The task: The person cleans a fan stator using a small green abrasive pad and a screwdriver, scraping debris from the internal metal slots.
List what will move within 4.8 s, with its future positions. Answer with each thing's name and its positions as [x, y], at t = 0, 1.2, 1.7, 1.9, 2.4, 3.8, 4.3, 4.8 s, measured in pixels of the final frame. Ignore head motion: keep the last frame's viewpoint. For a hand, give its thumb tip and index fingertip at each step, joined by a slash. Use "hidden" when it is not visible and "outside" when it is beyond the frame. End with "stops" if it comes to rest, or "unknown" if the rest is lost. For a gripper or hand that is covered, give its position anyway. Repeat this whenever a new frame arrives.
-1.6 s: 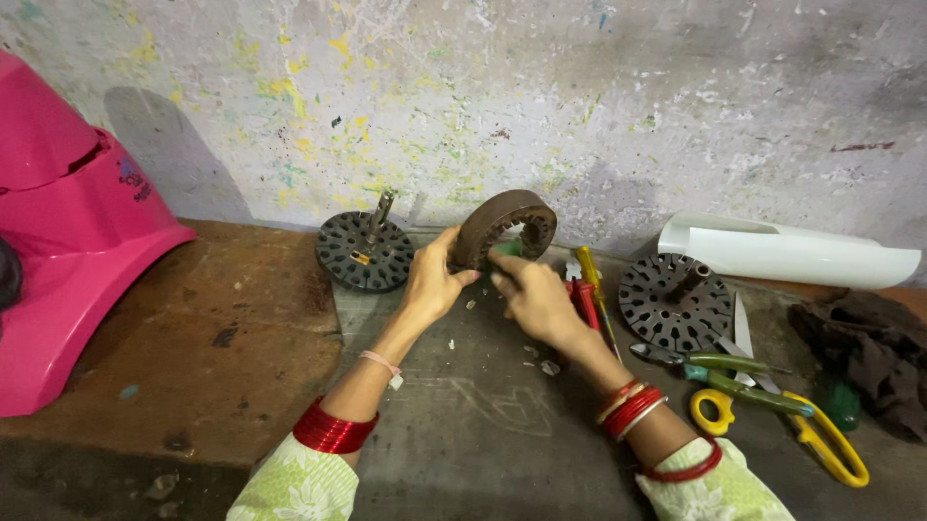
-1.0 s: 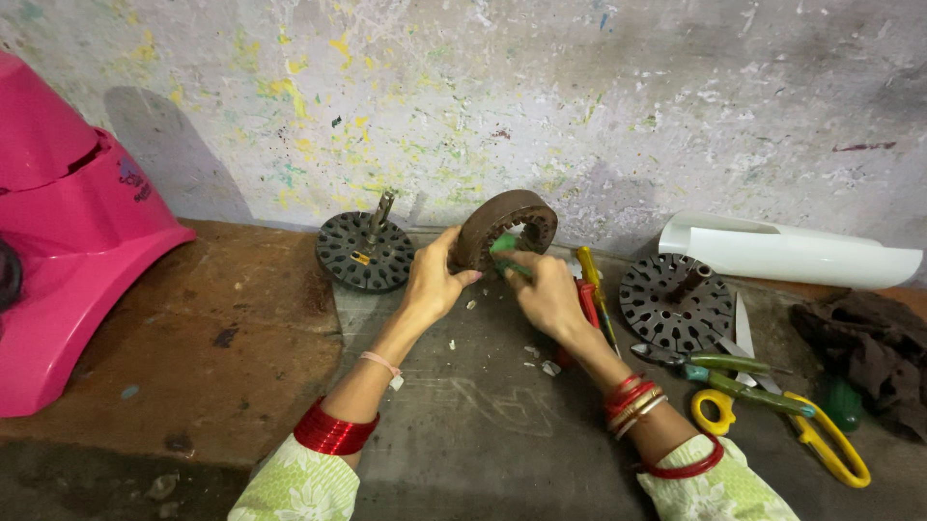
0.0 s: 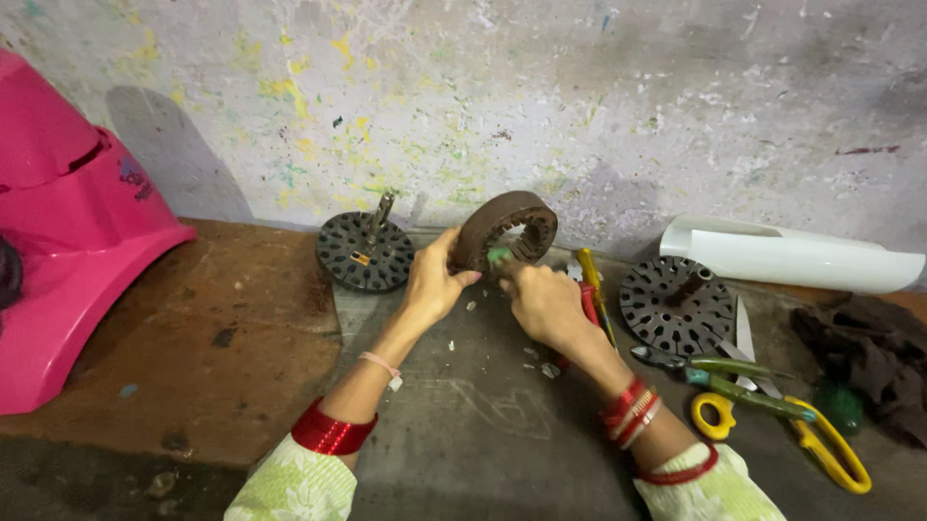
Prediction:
left hand: [477, 276]/[469, 231] [478, 275]/[462, 228] [485, 273]/[467, 237] [483, 263]/[468, 225] [489, 280]/[480, 205] [478, 259]/[466, 216] stops
right hand: [508, 284]/[503, 268] [516, 280]/[506, 271] [508, 274]/[503, 258] [508, 265]/[496, 258] [513, 251]/[498, 260] [507, 277]/[496, 256] stops

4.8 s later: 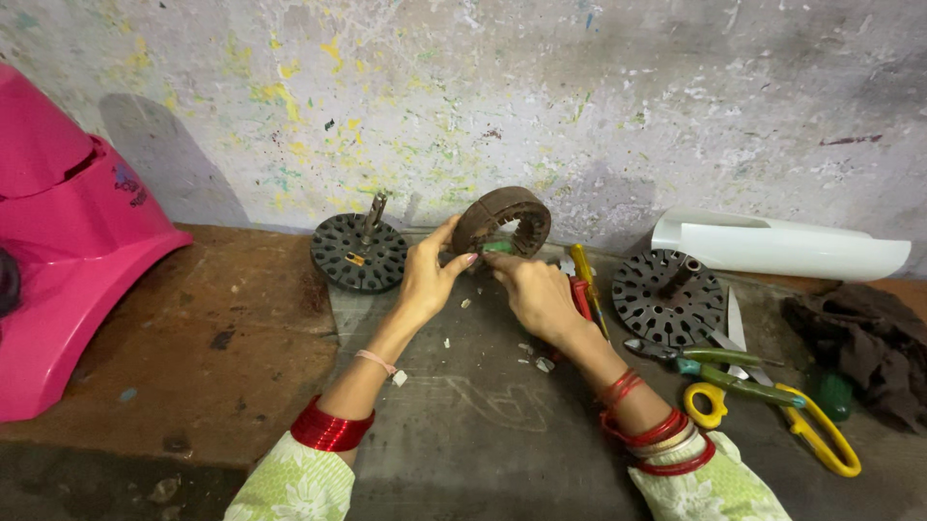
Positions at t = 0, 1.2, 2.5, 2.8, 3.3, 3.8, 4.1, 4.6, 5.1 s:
right hand: [503, 275]/[491, 254] [511, 273]/[497, 255] [516, 274]/[500, 260] [520, 268]/[499, 241] [502, 275]/[496, 254] [530, 287]/[501, 255] [492, 267]/[485, 244] [499, 278]/[494, 255] [499, 276]/[511, 263]

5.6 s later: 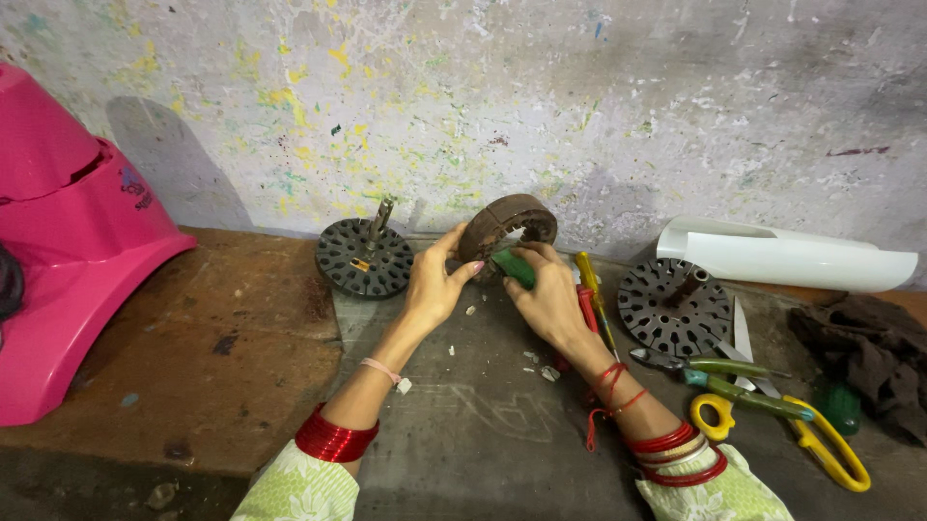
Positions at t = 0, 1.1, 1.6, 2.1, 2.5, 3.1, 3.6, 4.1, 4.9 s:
right hand: [508, 281]/[516, 251] [518, 275]/[520, 256] [516, 274]/[502, 256] [512, 272]/[498, 260] [523, 283]/[516, 268] [500, 267]/[499, 251] [503, 265]/[496, 255] [501, 269]/[496, 251] [510, 274]/[502, 262]

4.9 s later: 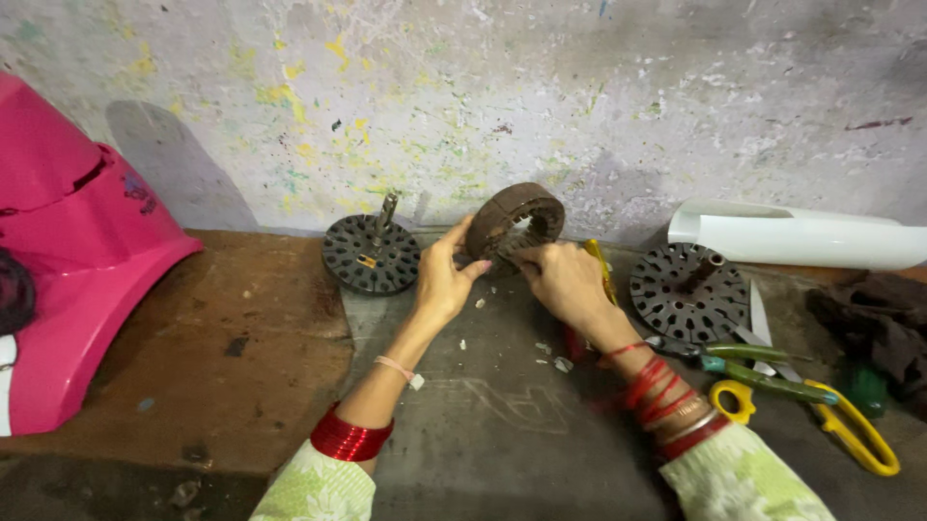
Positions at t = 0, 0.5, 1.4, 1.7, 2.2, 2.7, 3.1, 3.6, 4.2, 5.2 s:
small green abrasive pad: [510, 255] [515, 249] [520, 241] [524, 248] [524, 240] [529, 237] [525, 246] [529, 246] [545, 233] [516, 247]
right hand: [519, 264]/[511, 252] [526, 261]/[516, 251] [534, 260]/[519, 243] [538, 263]/[533, 253] [542, 268]/[545, 260] [544, 260]/[533, 234] [545, 261]/[537, 253] [550, 260]/[539, 244] [550, 250]/[533, 233] [523, 261]/[515, 248]

